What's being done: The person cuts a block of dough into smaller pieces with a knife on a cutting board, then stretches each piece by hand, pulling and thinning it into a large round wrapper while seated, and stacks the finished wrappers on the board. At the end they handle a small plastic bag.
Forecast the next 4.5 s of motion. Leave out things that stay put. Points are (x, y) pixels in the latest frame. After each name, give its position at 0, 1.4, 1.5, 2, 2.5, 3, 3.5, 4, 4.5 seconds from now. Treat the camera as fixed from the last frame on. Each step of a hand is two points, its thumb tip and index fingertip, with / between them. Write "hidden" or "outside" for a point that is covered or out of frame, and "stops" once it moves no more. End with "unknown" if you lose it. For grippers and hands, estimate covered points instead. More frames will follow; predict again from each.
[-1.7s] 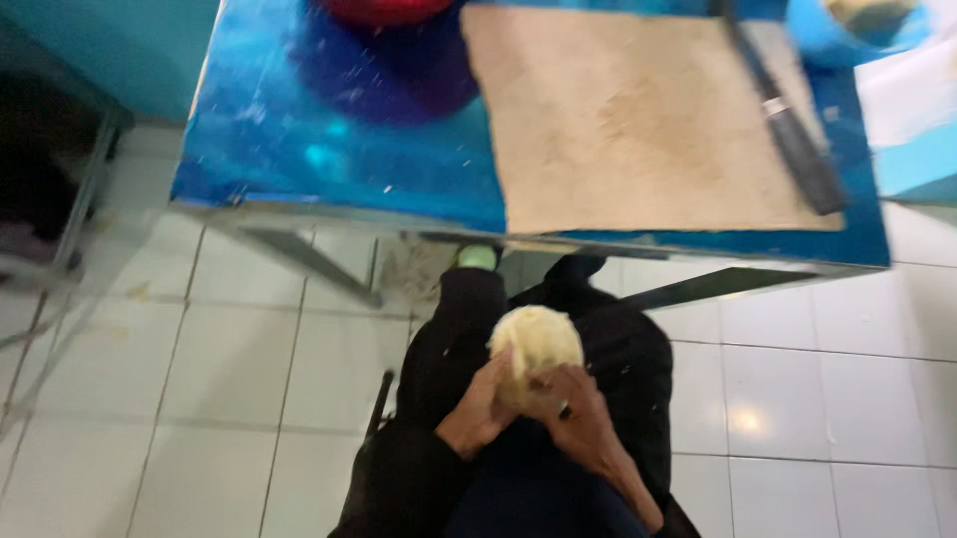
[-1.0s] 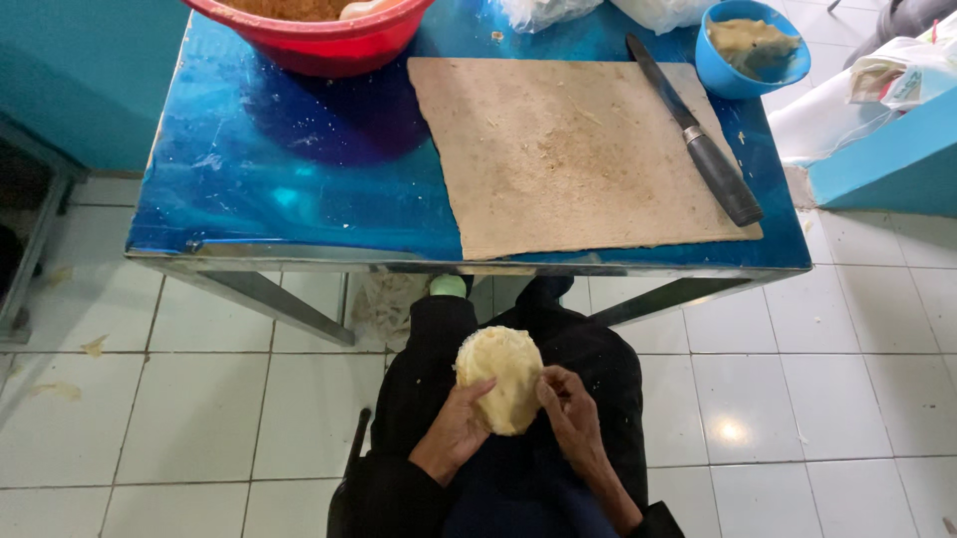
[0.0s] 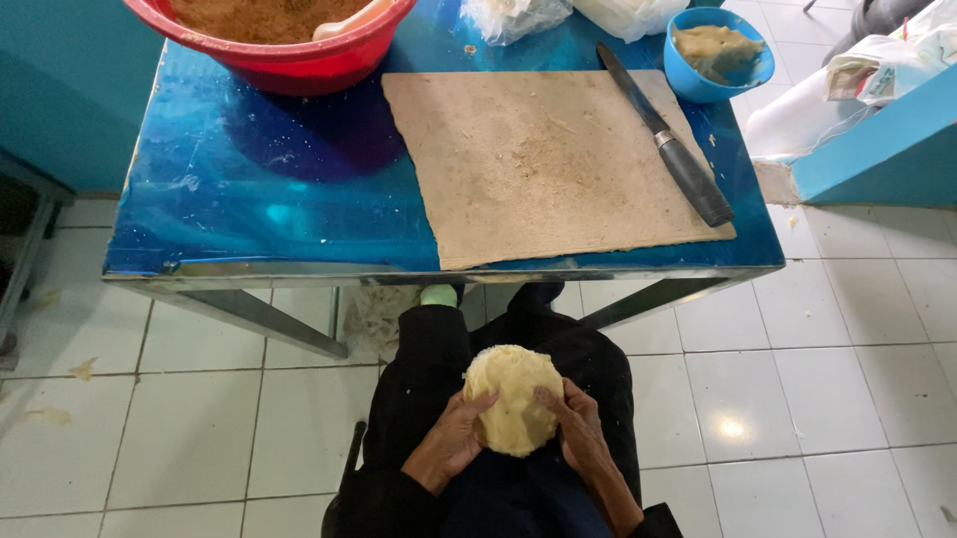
stack of thin dough wrappers: (513, 398) (502, 382) (501, 380) (504, 376) (504, 383) (499, 378) (497, 375) (500, 379) (499, 386)
left hand: (496, 389)/(507, 377) (480, 390)/(505, 366) (483, 396)/(506, 365) (504, 388)/(519, 370) (508, 392)/(514, 375) (510, 389)/(507, 363) (508, 390)/(501, 364) (513, 404)/(504, 362) (515, 406)/(509, 369)
right hand: (536, 382)/(527, 369) (488, 428)/(499, 399) (487, 421)/(498, 395) (497, 405)/(506, 395) (510, 392)/(509, 386) (505, 385)/(508, 375) (505, 393)/(514, 385) (526, 388)/(524, 385) (533, 384)/(529, 373)

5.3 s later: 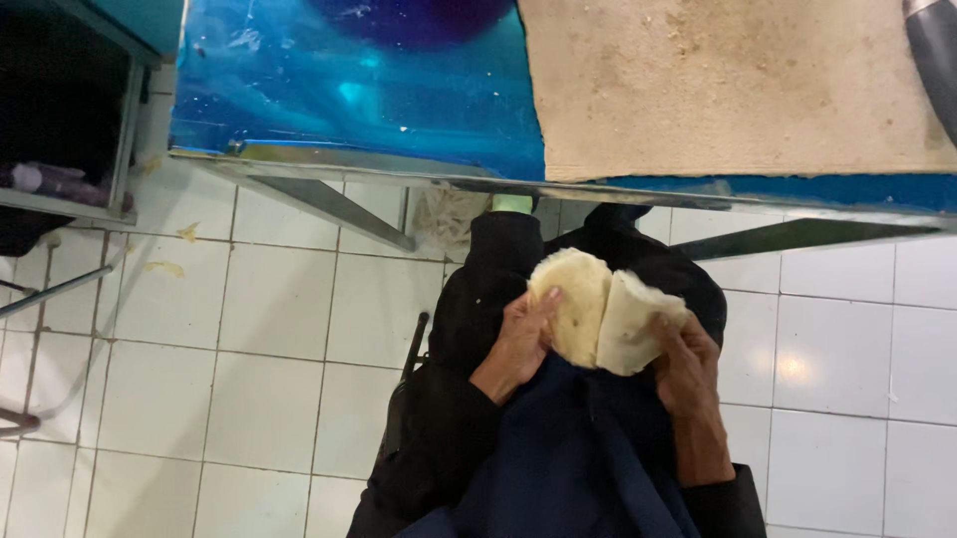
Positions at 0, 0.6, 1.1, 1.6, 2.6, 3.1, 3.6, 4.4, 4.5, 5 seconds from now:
round thin dough wrapper: (637, 323) (732, 350) outside outside (748, 3) stops
left hand: (563, 283)/(577, 278) (541, 268)/(558, 260) (556, 266)/(573, 258) (555, 264)/(573, 259) (581, 309)/(591, 271) (582, 307)/(592, 273) (580, 314)/(583, 270) (567, 310)/(576, 270) (575, 307)/(585, 273) (582, 309)/(587, 291)
right hand: (658, 302)/(647, 290) (788, 344)/(784, 331) outside (709, 109)/(731, 56) (584, 329)/(587, 318) unknown

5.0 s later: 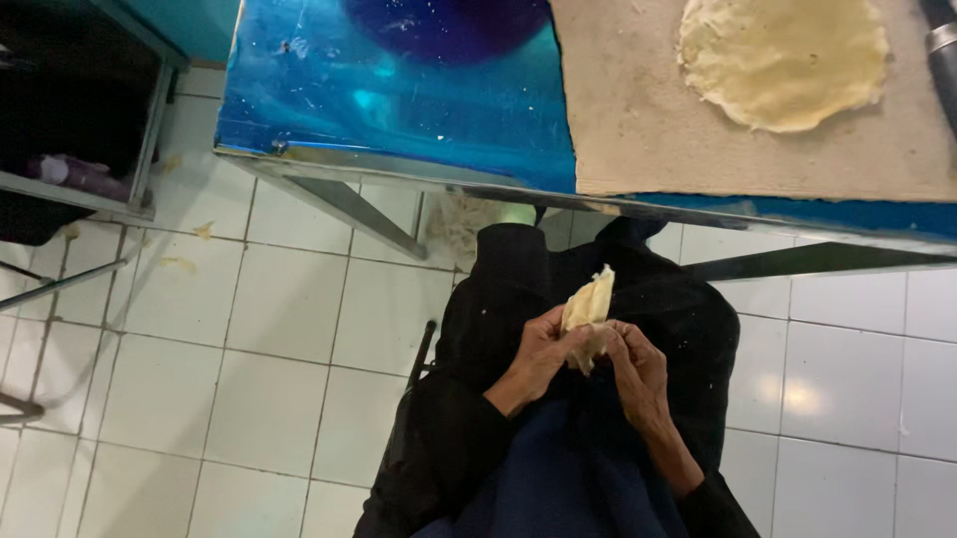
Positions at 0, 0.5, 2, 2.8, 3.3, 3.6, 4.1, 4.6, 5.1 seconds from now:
left hand: (593, 324)/(599, 307) (592, 315)/(584, 290) (594, 299)/(589, 286) (588, 314)/(580, 295) (578, 309)/(573, 303) (583, 306)/(574, 290) (575, 294)/(570, 287) stops
right hand: (603, 321)/(591, 316) (584, 326)/(590, 310) (610, 288)/(607, 279) (593, 307)/(585, 301) (601, 293)/(587, 289) (613, 283)/(594, 280) (600, 285)/(593, 273) (585, 309)/(597, 296) (591, 325)/(596, 310)

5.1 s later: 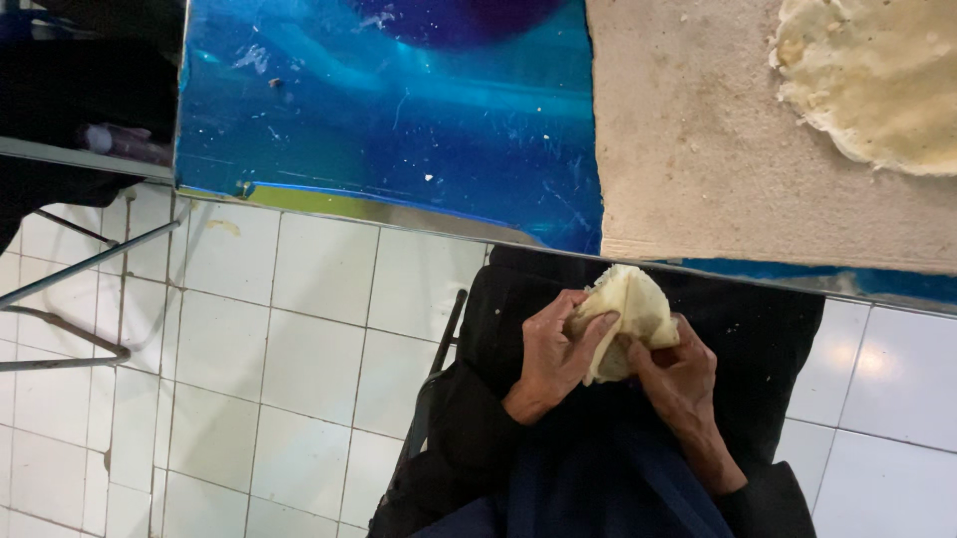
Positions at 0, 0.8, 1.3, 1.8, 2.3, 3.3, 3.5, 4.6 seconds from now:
stack of thin dough wrappers: (616, 318) (620, 313) (623, 308) (607, 315) (588, 313) (562, 297) (582, 301) (577, 307)
thin dough wrapper with torn edge: hidden hidden hidden (666, 324) (665, 321) hidden hidden (954, 3)
left hand: (612, 313)/(600, 299) (621, 311)/(607, 298) (626, 305)/(625, 291) (598, 290)/(602, 283) (565, 278)/(566, 274) (546, 276)/(554, 271) (573, 280)/(575, 275) (573, 287)/(575, 282)
right hand: (628, 340)/(636, 321) (624, 310)/(619, 284) (654, 305)/(640, 297) (682, 309)/(663, 297) (695, 307)/(676, 298) unknown

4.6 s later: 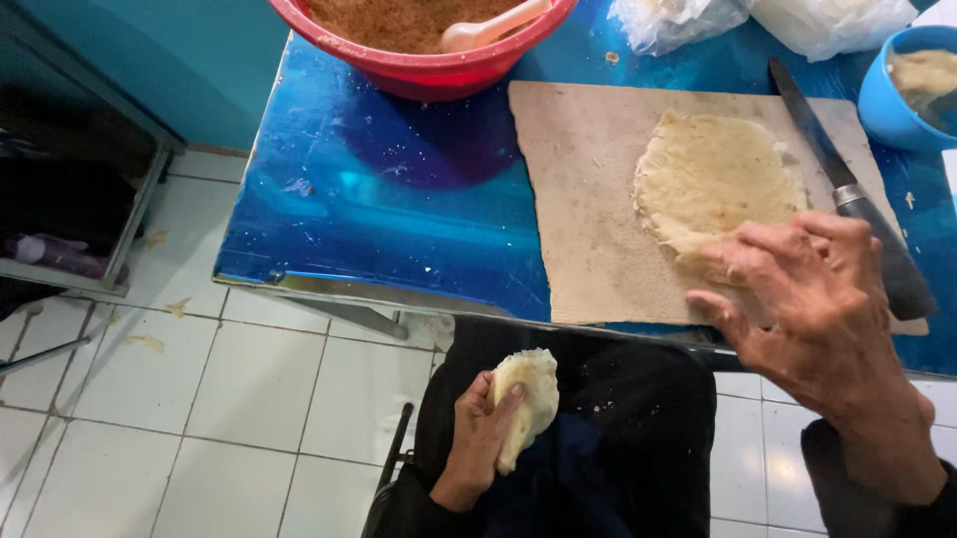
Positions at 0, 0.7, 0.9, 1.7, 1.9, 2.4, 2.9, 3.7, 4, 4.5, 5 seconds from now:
stack of thin dough wrappers: (525, 403) (610, 419) (604, 408) (597, 409) (591, 406) (587, 403) (576, 408) (573, 406) (572, 402) (575, 409) (573, 410)
left hand: (520, 385)/(521, 381) (561, 434)/(587, 389) (574, 426)/(583, 381) (598, 430)/(597, 399) (599, 426)/(595, 402) (596, 422)/(593, 399) (580, 413)/(581, 393) (575, 410)/(577, 393) (578, 402)/(579, 388) (580, 410)/(583, 396) (580, 406)/(582, 398)
right hand: (700, 305)/(725, 255) (642, 412)/(630, 389) (634, 412)/(634, 386) (616, 450)/(611, 436) (603, 443)/(600, 433) (606, 429)/(605, 425) (590, 422)/(587, 421) (587, 413)/(580, 419) (586, 409)/(584, 410) (585, 411)/(582, 407) (586, 407)/(577, 417)

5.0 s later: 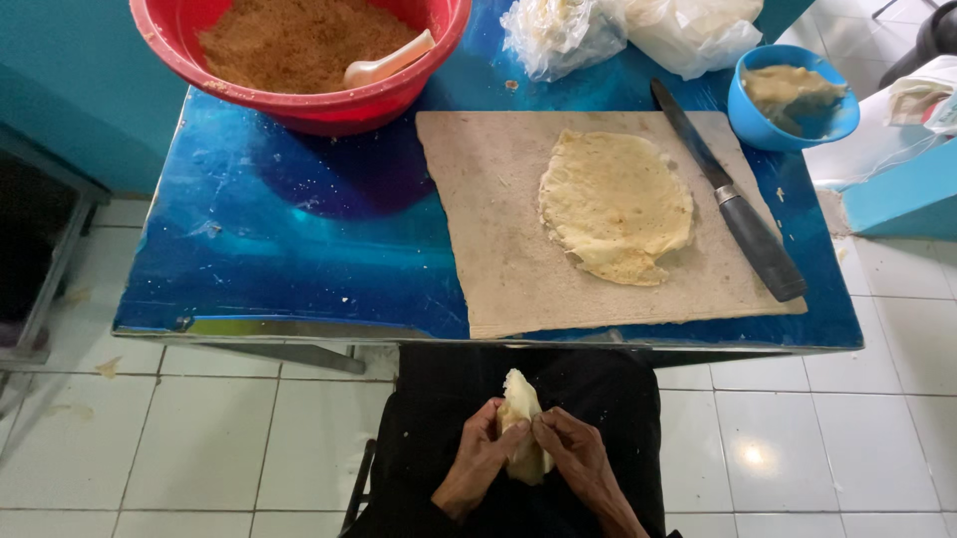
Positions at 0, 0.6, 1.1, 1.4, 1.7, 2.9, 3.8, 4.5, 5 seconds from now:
right hand: (533, 418)/(527, 429) (537, 425)/(533, 434) (544, 422)/(540, 419) (537, 431)/(535, 420) (546, 421)/(538, 415) (530, 439)/(526, 439) (543, 416)/(538, 407) (532, 432)/(536, 412) (538, 431)/(539, 412)

